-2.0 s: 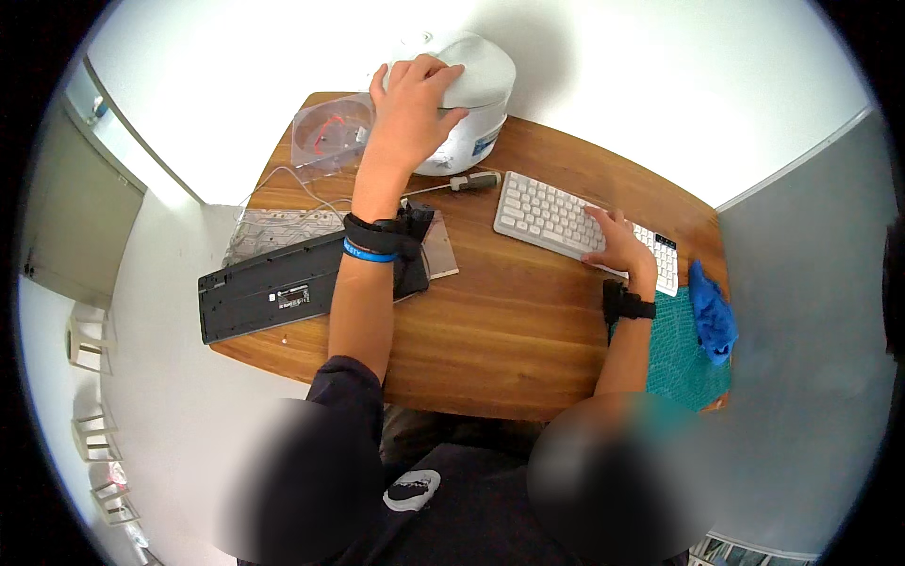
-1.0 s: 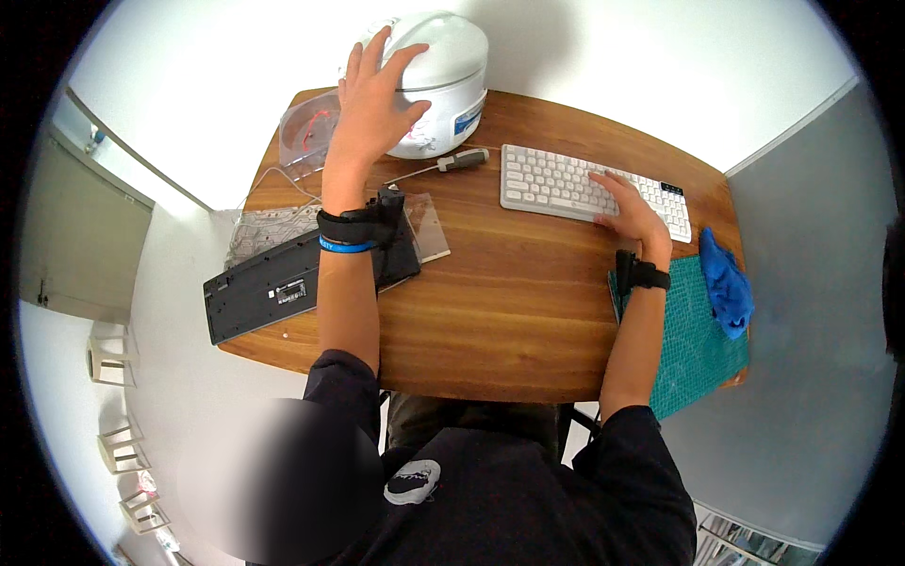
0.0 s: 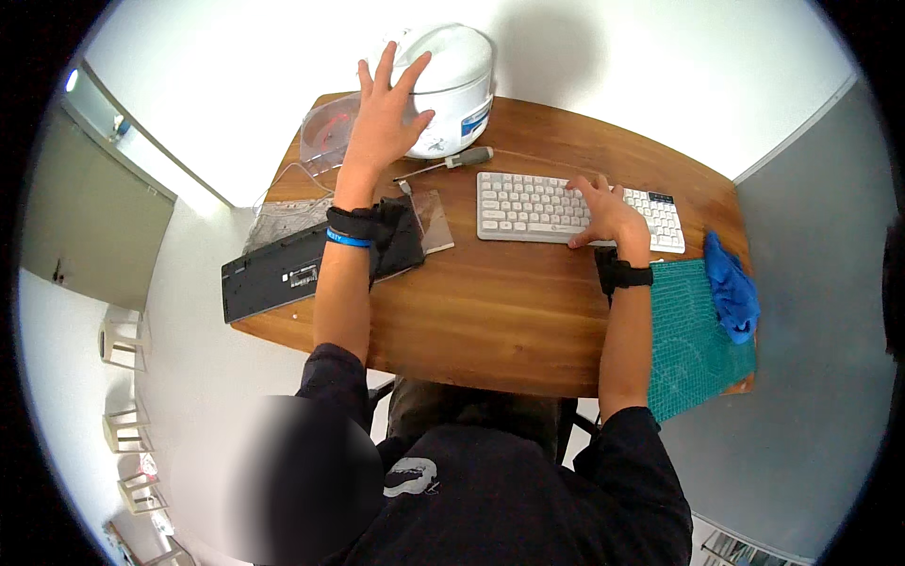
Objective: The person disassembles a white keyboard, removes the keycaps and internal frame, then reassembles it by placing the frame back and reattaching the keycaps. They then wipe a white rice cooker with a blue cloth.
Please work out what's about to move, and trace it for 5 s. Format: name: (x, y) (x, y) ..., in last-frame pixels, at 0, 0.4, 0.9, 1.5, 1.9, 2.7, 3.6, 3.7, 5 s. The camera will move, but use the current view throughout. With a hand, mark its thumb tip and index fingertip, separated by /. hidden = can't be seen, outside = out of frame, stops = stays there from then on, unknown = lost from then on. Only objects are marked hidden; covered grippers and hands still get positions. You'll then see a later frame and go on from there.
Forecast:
white keyboard: (583, 212) (565, 220) (567, 220) (566, 217) (539, 259) (539, 259) (539, 259) (539, 259) (566, 262)
black keyboard back cover: (314, 266) (314, 266) (327, 258) (380, 229) (418, 234) (560, 218) (594, 265) (599, 267) (578, 249)
left hand: (431, 113)/(431, 56) (379, 241)/(390, 163) (375, 279)/(386, 202) (421, 252)/(434, 164) (467, 257)/(479, 180) (395, 230)/(380, 213) (405, 304)/(428, 285) (408, 305)/(430, 285) (437, 280)/(459, 243)
right hand: (578, 251)/(571, 187) (566, 258)/(554, 187) (573, 259)/(560, 186) (563, 256)/(557, 189) (511, 206)/(497, 198) (658, 234)/(652, 205) (683, 298)/(677, 286) (682, 298)/(676, 286) (671, 250)/(666, 219)

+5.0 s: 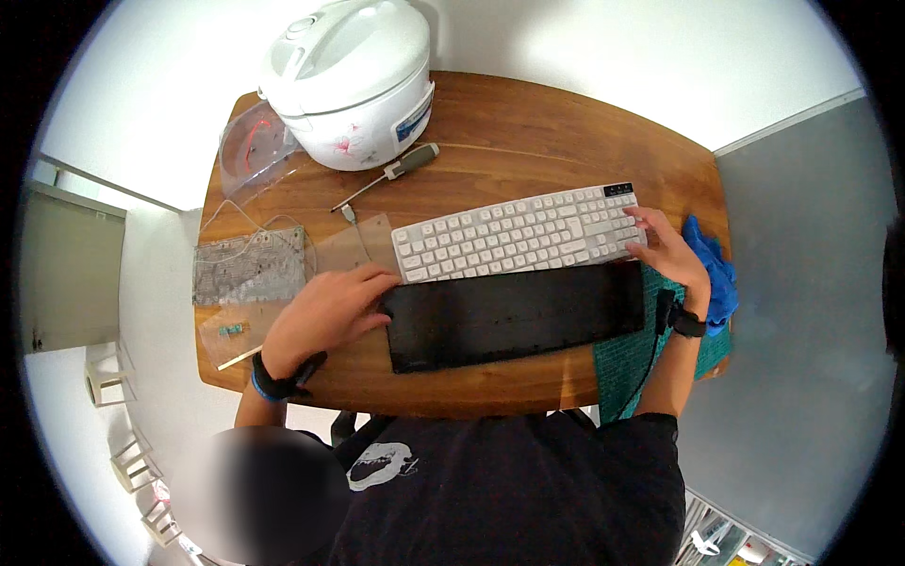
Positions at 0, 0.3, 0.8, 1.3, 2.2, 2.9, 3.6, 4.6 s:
white keyboard: (520, 235) (516, 227) (513, 231) (542, 207) (545, 189) (530, 305) (525, 309) (545, 262)
black keyboard back cover: (518, 314) (526, 317) (527, 323) (503, 333) stops
left hand: (382, 323)/(398, 282) (383, 316)/(397, 283) (380, 311)/(397, 281) (387, 300)/(398, 281) (396, 270)/(388, 260) (384, 287)/(392, 252) (361, 289)/(370, 238) (318, 291)/(336, 270)
right hand: (629, 248)/(625, 214) (616, 235)/(612, 193) (577, 265)/(528, 202) (582, 250)/(557, 178) (593, 250)/(583, 180) (572, 342)/(549, 277) (569, 352)/(538, 284) (591, 322)/(573, 252)

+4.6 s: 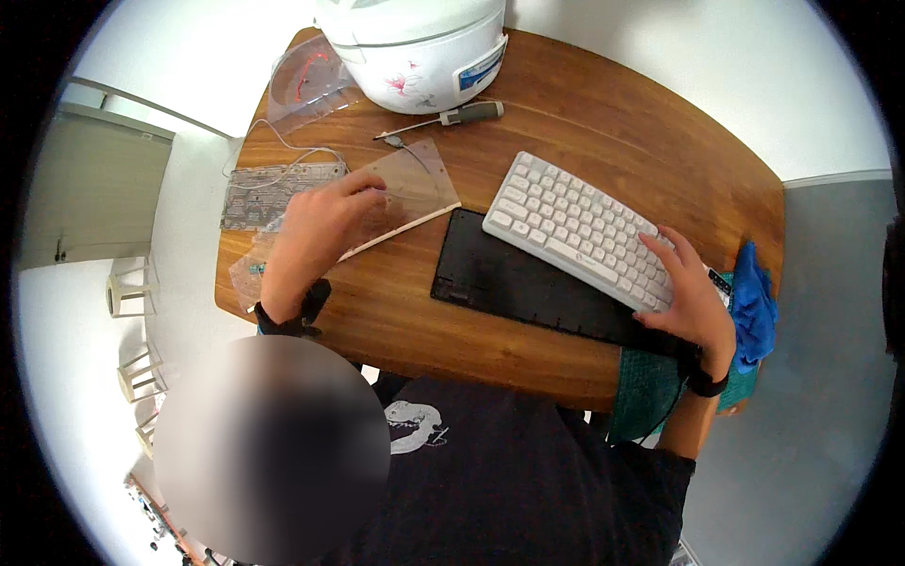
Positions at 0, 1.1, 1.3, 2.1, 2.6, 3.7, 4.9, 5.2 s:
clear plastic sheet with cream edge strip: (345, 216) (315, 257) (374, 301) (382, 399) (337, 361) (512, 311) (525, 272) (543, 248)
left hand: (357, 220)/(381, 200) (332, 264)/(335, 255) (358, 305)/(367, 298) (352, 458)/(343, 435) (277, 396)/(268, 375) (383, 305)/(428, 239) (380, 244)/(399, 197) (401, 267)/(421, 223)
right hand: (643, 319)/(643, 239) (615, 323)/(613, 271) (595, 330)/(588, 278) (541, 324)/(529, 248) (524, 326)/(485, 255) (628, 374)/(630, 295) (629, 329)/(626, 307) (628, 336)/(622, 319)

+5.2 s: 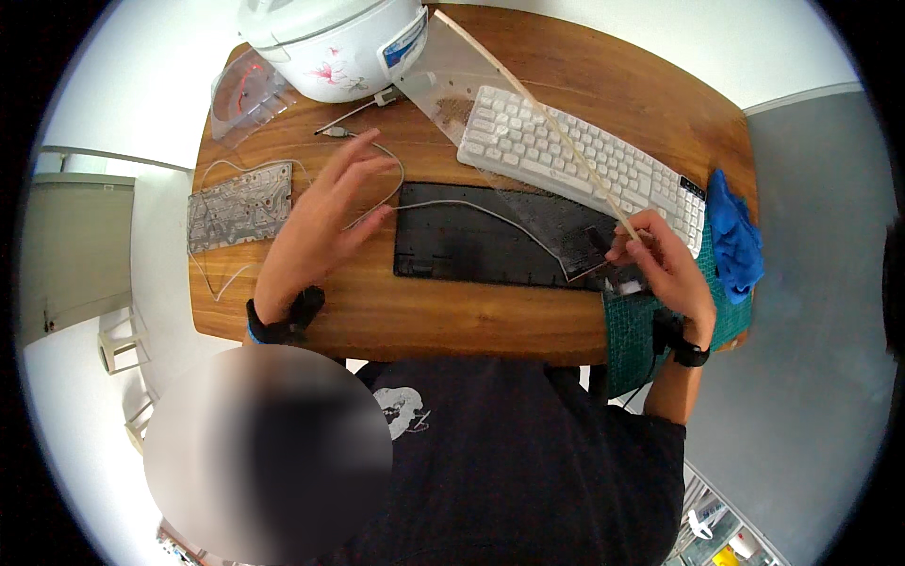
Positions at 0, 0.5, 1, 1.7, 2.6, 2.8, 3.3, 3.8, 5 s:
clear plastic sheet with cream edge strip: (520, 163) (493, 211) (549, 239) (566, 235) (559, 238) (559, 245) (551, 248) (535, 239) (510, 241)
grey USB cable with small green circuit board: (362, 215) (362, 215) (362, 215) (337, 226) (329, 226) (328, 219) (313, 200) stops
left hand: (381, 213)/(395, 160) (455, 289)/(496, 221) (476, 286)/(527, 232) (424, 313)/(462, 283) (434, 324)/(458, 310) (418, 280)/(442, 266) (399, 225)/(440, 201) (423, 255)/(453, 203) (385, 273)/(420, 210)
right hand: (626, 246)/(616, 231) (574, 277)/(537, 254) (585, 259)/(584, 258) (545, 262)/(505, 236) (588, 279)/(551, 199) (591, 292)/(553, 214) (564, 297)/(533, 229) (540, 287)/(512, 219) (619, 288)/(591, 238)

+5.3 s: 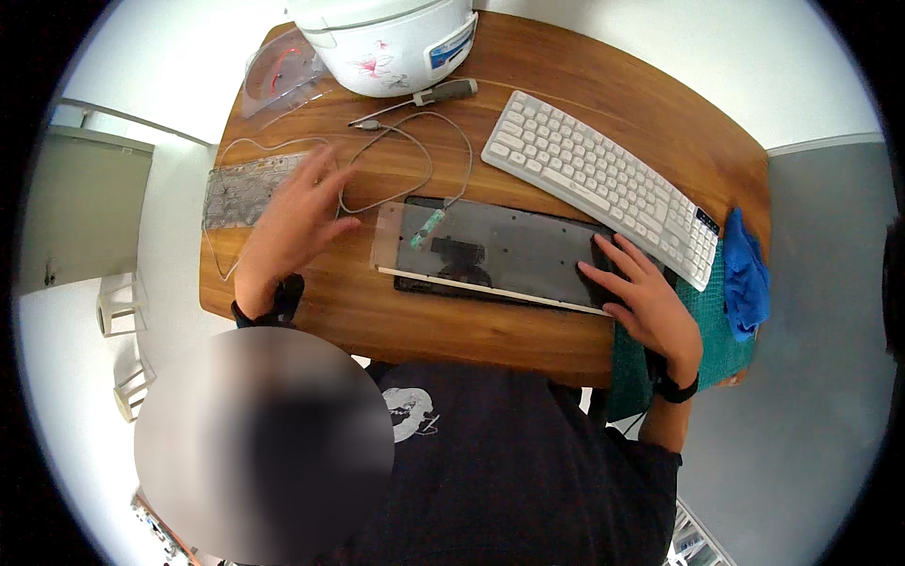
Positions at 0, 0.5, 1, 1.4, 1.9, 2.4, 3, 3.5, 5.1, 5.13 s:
clear plastic sheet with cream edge strip: (501, 255) (492, 255) (492, 255) (492, 255) (516, 256) (540, 264) stops
printed keyboard circuit membrane: (254, 192) (258, 191) (256, 189) (252, 183) (374, 233) (418, 267) (450, 272) (444, 289) (576, 273) (581, 269)
grey USB cable with small green circuit board: (346, 191) (346, 191) (346, 191) (346, 191) (346, 191) (346, 191) (346, 191) (346, 191) (393, 215) (394, 214)
left hand: (348, 225)/(358, 163) (321, 231)/(322, 176) (280, 205)/(299, 175) (264, 217)/(289, 174) (406, 302)/(459, 276) (441, 352)/(480, 350) (428, 319)/(482, 269) (393, 310)/(428, 276) (429, 279)/(451, 264) (427, 275)/(447, 262)

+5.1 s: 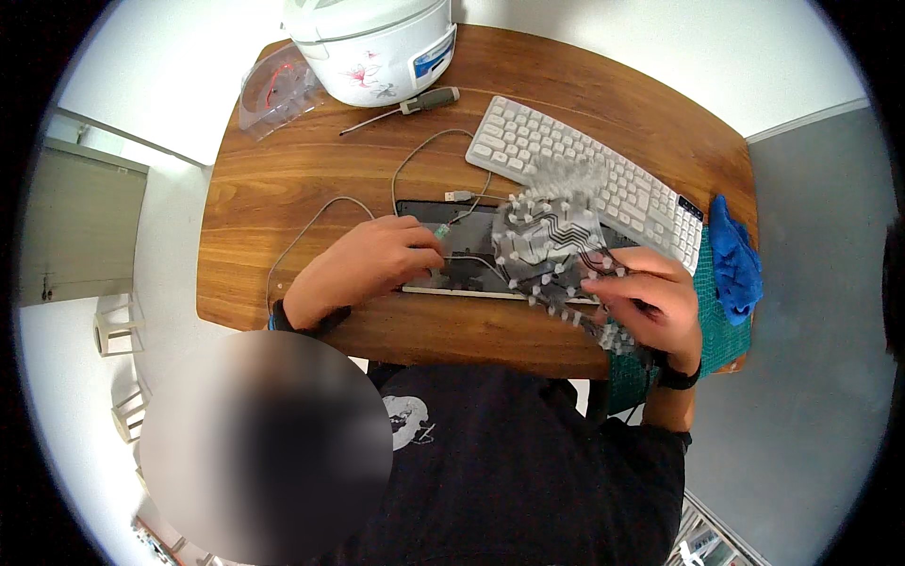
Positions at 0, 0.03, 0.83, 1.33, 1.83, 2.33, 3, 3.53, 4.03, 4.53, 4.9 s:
printed keyboard circuit membrane: (554, 243) (559, 240) (564, 202) (553, 194) (547, 199) (559, 195) (545, 235) (533, 249) (522, 252) stops
grey USB cable with small green circuit board: (382, 216) (382, 216) (367, 195) (368, 186) (368, 186) (369, 171) (367, 170) (356, 179) (369, 168) (359, 162) (359, 162)
left hand: (419, 279)/(439, 262) (416, 275)/(435, 261) (307, 196)/(315, 181) (418, 248)/(443, 221) (418, 255)/(422, 236) (405, 243)/(402, 203) (389, 223)/(386, 214) (361, 170)/(355, 162) (381, 184)/(373, 175) (409, 258)/(433, 208) (399, 257)/(423, 209)
right hand: (601, 295)/(584, 285) (603, 292)/(586, 283) (642, 258)/(638, 244) (583, 275)/(575, 198) (586, 258)/(574, 205) (613, 217)/(598, 190) (626, 231)/(613, 215) (566, 239)/(557, 226) (546, 249)/(522, 228) stops

